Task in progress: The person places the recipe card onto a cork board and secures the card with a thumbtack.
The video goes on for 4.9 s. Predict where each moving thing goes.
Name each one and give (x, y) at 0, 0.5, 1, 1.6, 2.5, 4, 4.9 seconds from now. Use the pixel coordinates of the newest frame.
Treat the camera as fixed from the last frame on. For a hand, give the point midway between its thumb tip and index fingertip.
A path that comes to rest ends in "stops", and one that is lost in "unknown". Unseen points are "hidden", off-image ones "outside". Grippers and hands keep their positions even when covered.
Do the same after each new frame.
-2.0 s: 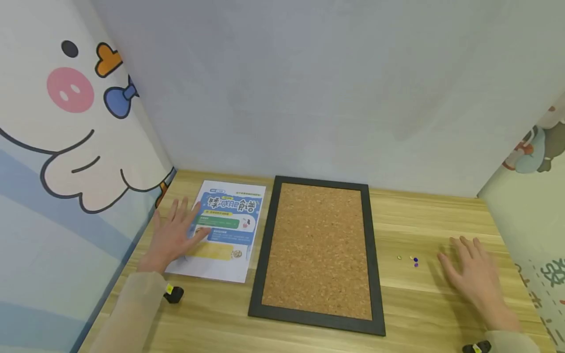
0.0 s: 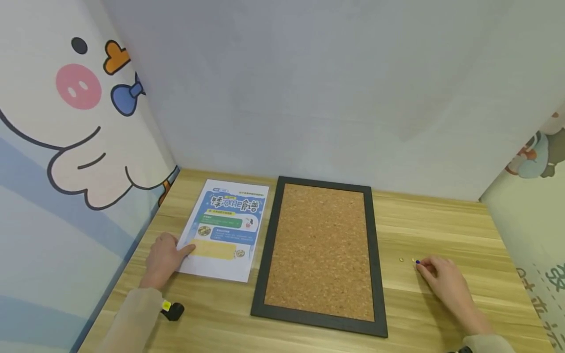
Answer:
laminated recipe card: (222, 228) (223, 229) (220, 228) (217, 224) (221, 224) (249, 212) (301, 224)
left hand: (187, 243) (182, 240) (181, 235) (176, 232) (181, 229) (205, 226) (254, 235)
right hand: (406, 261) (407, 261) (407, 261) (407, 261) (406, 260) (404, 257) (397, 250)

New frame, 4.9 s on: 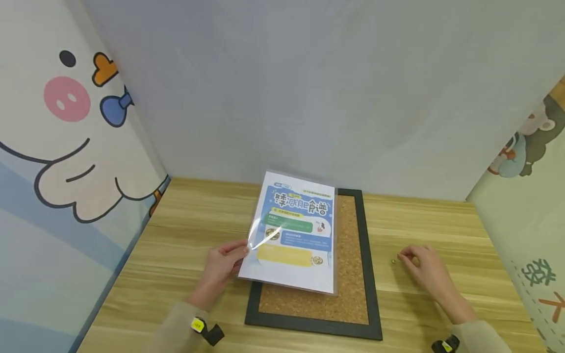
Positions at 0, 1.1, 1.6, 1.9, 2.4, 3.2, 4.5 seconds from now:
laminated recipe card: (294, 229) (311, 241) stops
left hand: (247, 242) (269, 250) (271, 252) (273, 254) (273, 256) (269, 257) (273, 249)
right hand: (389, 252) (378, 250) (377, 251) (377, 251) (378, 250) (380, 253) (381, 256)

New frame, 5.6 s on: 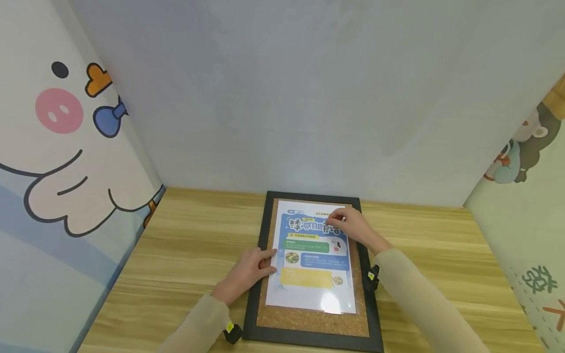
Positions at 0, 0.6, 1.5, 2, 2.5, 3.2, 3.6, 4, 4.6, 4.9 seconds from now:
purple thumbtack: (326, 222) (304, 205) (286, 205) stops
right hand: (321, 220) (300, 203) (283, 202) (282, 202) (281, 202) (281, 202) (281, 201) (282, 201) (283, 201) (288, 200)

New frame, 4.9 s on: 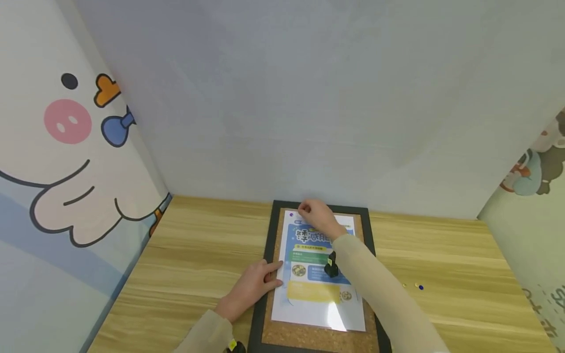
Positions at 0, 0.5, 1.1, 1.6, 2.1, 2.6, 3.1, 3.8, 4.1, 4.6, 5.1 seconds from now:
right hand: (294, 209) (307, 212) (330, 221) (352, 231) (375, 243) (394, 257) (408, 272) stops

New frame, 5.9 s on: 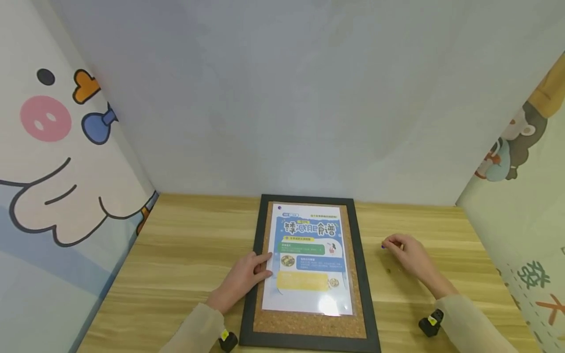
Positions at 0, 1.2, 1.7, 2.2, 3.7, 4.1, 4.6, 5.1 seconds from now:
blue thumbtack: (383, 247) (349, 214) (340, 213) (337, 212) stops
right hand: (373, 240) (342, 211) (334, 209) stops

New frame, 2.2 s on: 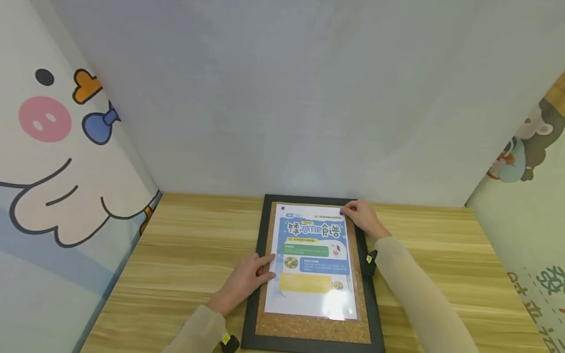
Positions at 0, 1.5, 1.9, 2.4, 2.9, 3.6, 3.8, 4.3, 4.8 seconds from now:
right hand: (335, 208) (334, 207) (334, 208) (335, 207) (335, 207) (335, 208) (340, 209) (359, 212) (376, 227)

